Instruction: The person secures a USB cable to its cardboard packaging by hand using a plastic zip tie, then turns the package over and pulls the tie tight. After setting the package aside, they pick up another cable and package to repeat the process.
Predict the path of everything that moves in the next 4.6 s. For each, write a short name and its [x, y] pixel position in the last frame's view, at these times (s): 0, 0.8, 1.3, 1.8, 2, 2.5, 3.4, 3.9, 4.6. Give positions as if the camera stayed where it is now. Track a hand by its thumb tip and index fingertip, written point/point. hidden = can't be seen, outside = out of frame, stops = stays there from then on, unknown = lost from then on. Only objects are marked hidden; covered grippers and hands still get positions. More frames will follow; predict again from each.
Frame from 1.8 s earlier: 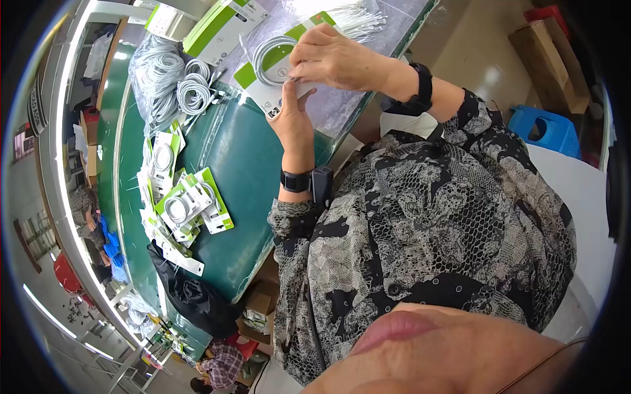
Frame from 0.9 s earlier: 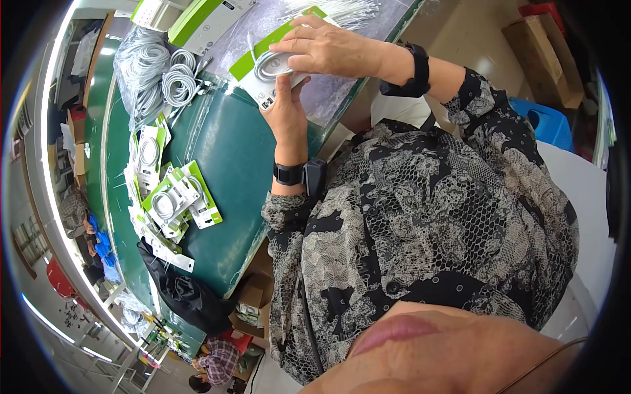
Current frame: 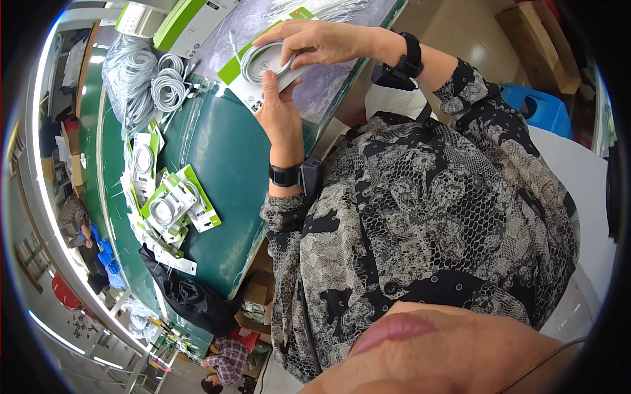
green and white packaging card: [264, 62] [243, 56] [245, 36] [252, 19] [252, 18] [257, 22] [251, 23] [259, 25] [185, 46]
coiled white USB cable: [265, 62] [229, 61] [232, 44] [236, 29] [237, 27] [246, 27] [242, 25] [248, 29] hidden
white plastic zip tie: hidden hidden [313, 26] [278, 40] [280, 40] [282, 38] [276, 40] [281, 39] [251, 46]
left hand: [266, 74]/[260, 62] [229, 78]/[222, 70] [233, 57]/[230, 44] [231, 47]/[242, 38] [228, 47]/[240, 44] [235, 48]/[245, 46] [236, 49]/[249, 43] [240, 50]/[251, 44] [216, 66]/[214, 55]
right hand: [294, 67]/[291, 61] [321, 27]/[322, 20] [318, 25]/[318, 21] [295, 40]/[293, 34] [295, 39]/[293, 32] [294, 35]/[293, 32] [293, 36]/[291, 32] [294, 38]/[294, 33] [273, 53]/[274, 39]

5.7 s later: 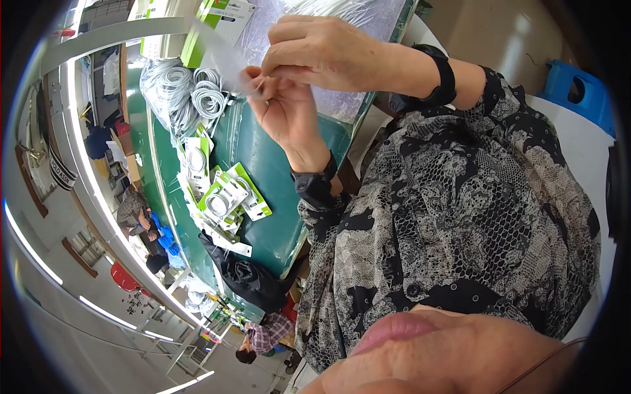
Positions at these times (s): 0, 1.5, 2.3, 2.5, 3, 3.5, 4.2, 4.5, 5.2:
green and white packaging card: [225, 57] [285, 41] [284, 43] [315, 67] [329, 48] [353, 65] [357, 65] [346, 60] [319, 44]
coiled white USB cable: hidden [285, 47] [287, 48] [329, 42] [391, 69] [438, 105] [441, 107] [396, 83] [333, 50]
white plastic zip tie: [259, 78] [304, 56] [310, 62] hidden hidden hidden hidden hidden hidden
left hand: [247, 83]/[247, 69] [291, 68]/[294, 50] [303, 68]/[289, 54] [316, 71]/[298, 60] [328, 78]/[304, 67] [333, 88]/[326, 80] [341, 88]/[333, 80] [342, 85]/[324, 73] [328, 77]/[300, 63]
right hand: [281, 72]/[271, 67] [334, 49]/[311, 49] [331, 64]/[315, 61] [328, 66]/[324, 62] [336, 77]/[325, 71] [348, 85]/[310, 63] [344, 95]/[304, 69] [360, 99]/[334, 75] [345, 92]/[328, 70]

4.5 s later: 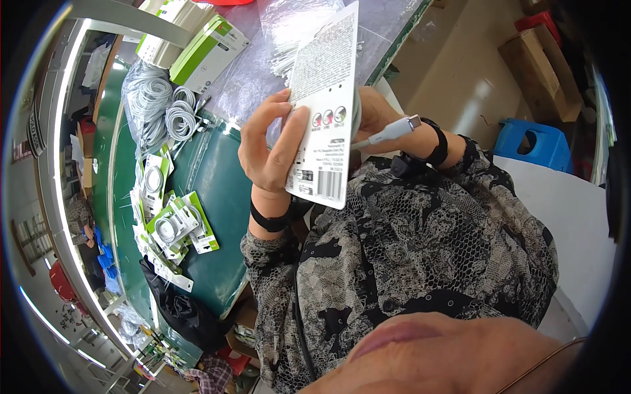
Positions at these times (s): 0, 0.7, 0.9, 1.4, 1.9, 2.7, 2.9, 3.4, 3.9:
green and white packaging card: [325, 103] [306, 86] [267, 88] [268, 86] [295, 97] [333, 108] [338, 108] [287, 84] [288, 81]
coiled white USB cable: [363, 128] [316, 94] [286, 87] [277, 87] [304, 96] [399, 112] [410, 105] [275, 90] [275, 85]
white plastic zip tie: hidden hidden [300, 103] [295, 98] hidden hidden hidden [293, 117] [295, 108]
left hand: [317, 124]/[309, 109] [306, 116]/[288, 99] [283, 109]/[262, 96] [276, 108]/[242, 94] [296, 111]/[272, 99] [319, 128]/[317, 117] [320, 125]/[326, 116] [277, 119]/[279, 100] [277, 113]/[281, 96]
right hand: [329, 139]/[313, 115] [318, 132]/[308, 110] [315, 105]/[309, 94] [310, 101]/[304, 90] [314, 105]/[305, 84] [315, 121]/[311, 96] [322, 128]/[316, 95] [325, 61]/[320, 51] [318, 82]/[308, 73]

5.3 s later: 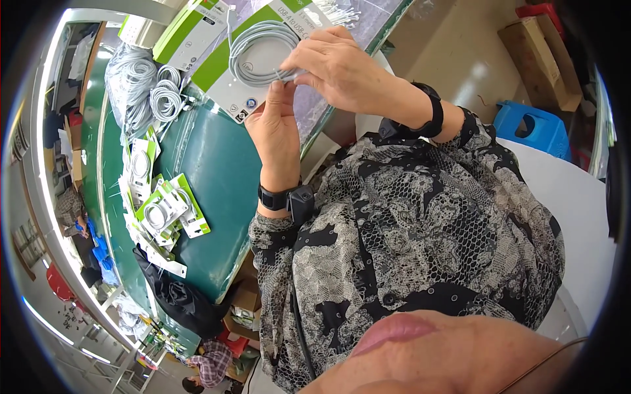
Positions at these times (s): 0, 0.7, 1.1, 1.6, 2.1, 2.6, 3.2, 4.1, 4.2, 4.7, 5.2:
green and white packaging card: [261, 59] [269, 64] [273, 63] [268, 64] [290, 58] [296, 81] [258, 69] [285, 96] [286, 102] [292, 105] [271, 90]
coiled white USB cable: [265, 54] [273, 63] [276, 63] [273, 63] [284, 59] [300, 82] [253, 82] [285, 89] [289, 95] [296, 98] [280, 86]
white plastic zip tie: [279, 75] [286, 84] [290, 85] [290, 84] [289, 84] [291, 109] hidden hidden hidden hidden hidden
left hand: [267, 87]/[266, 72] [281, 92]/[280, 76] [286, 95]/[279, 73] [281, 90]/[276, 71] [276, 92]/[279, 76] [248, 87]/[252, 76] [262, 104]/[254, 79] [251, 103]/[272, 99] [252, 104]/[270, 103] [258, 98]/[270, 105] [262, 104]/[257, 103]
right hand: [300, 80]/[295, 70] [310, 75]/[299, 71] [314, 77]/[304, 74] [312, 75]/[299, 72] [311, 76]/[306, 68] [298, 109]/[291, 104] [304, 67]/[295, 67] [298, 108]/[276, 97] [301, 119]/[276, 111] [308, 123]/[283, 119] [290, 108]/[275, 92]

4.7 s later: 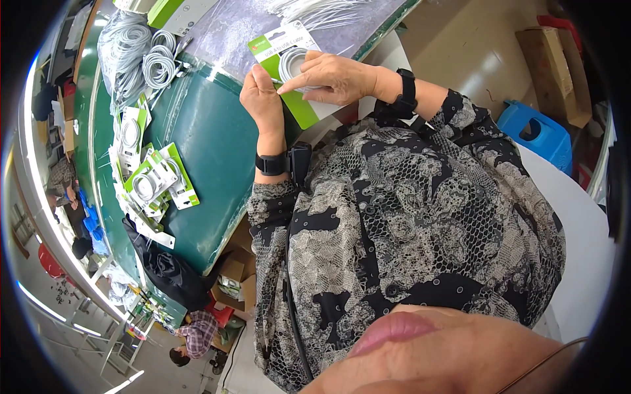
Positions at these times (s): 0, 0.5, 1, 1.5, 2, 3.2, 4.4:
green and white packaging card: [294, 76] [272, 58] [269, 62] [277, 63] [289, 72] [310, 72] [272, 97]
coiled white USB cable: [299, 68] [282, 55] [281, 57] [293, 56] [306, 67] [327, 72] [285, 93]
left hand: [257, 66]/[270, 74] [260, 73]/[256, 71] [273, 82]/[261, 64] [285, 81]/[276, 65] [276, 83]/[271, 72] [294, 86]/[290, 70] [265, 120]/[253, 105]
right hand: [309, 96]/[283, 90] [291, 78]/[276, 61] [300, 77]/[283, 63] [315, 72]/[292, 42] [329, 93]/[314, 71] [309, 73]/[294, 75] [311, 16]/[313, 12]

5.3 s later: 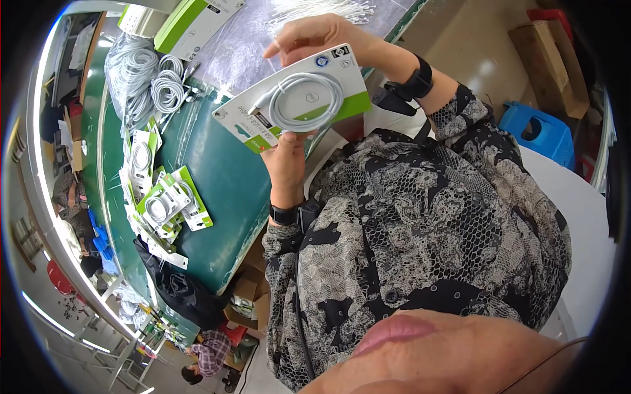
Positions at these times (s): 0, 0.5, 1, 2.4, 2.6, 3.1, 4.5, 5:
green and white packaging card: [294, 98] [280, 86] [241, 76] [279, 73] [288, 72] [270, 80] [278, 88] [272, 84]
coiled white USB cable: [306, 101] [274, 87] [231, 83] [265, 73] [277, 70] [286, 75] [294, 73] [288, 70]
white plastic zip tie: hidden hidden [286, 91] [274, 112] [280, 113] [304, 108] [310, 103] [315, 106]
left hand: [288, 130]/[270, 104] [268, 119]/[268, 104] [241, 106]/[248, 97] [256, 106]/[268, 88] [266, 108]/[282, 87] [274, 110]/[275, 91] [287, 109]/[280, 94] [281, 106]/[276, 93]
right hand: [294, 61]/[283, 55] [300, 72]/[288, 57] [309, 84]/[306, 80] [297, 92]/[292, 85] [311, 87]/[301, 76] [340, 69]/[332, 49] [304, 90]/[287, 63] [317, 106]/[310, 101]

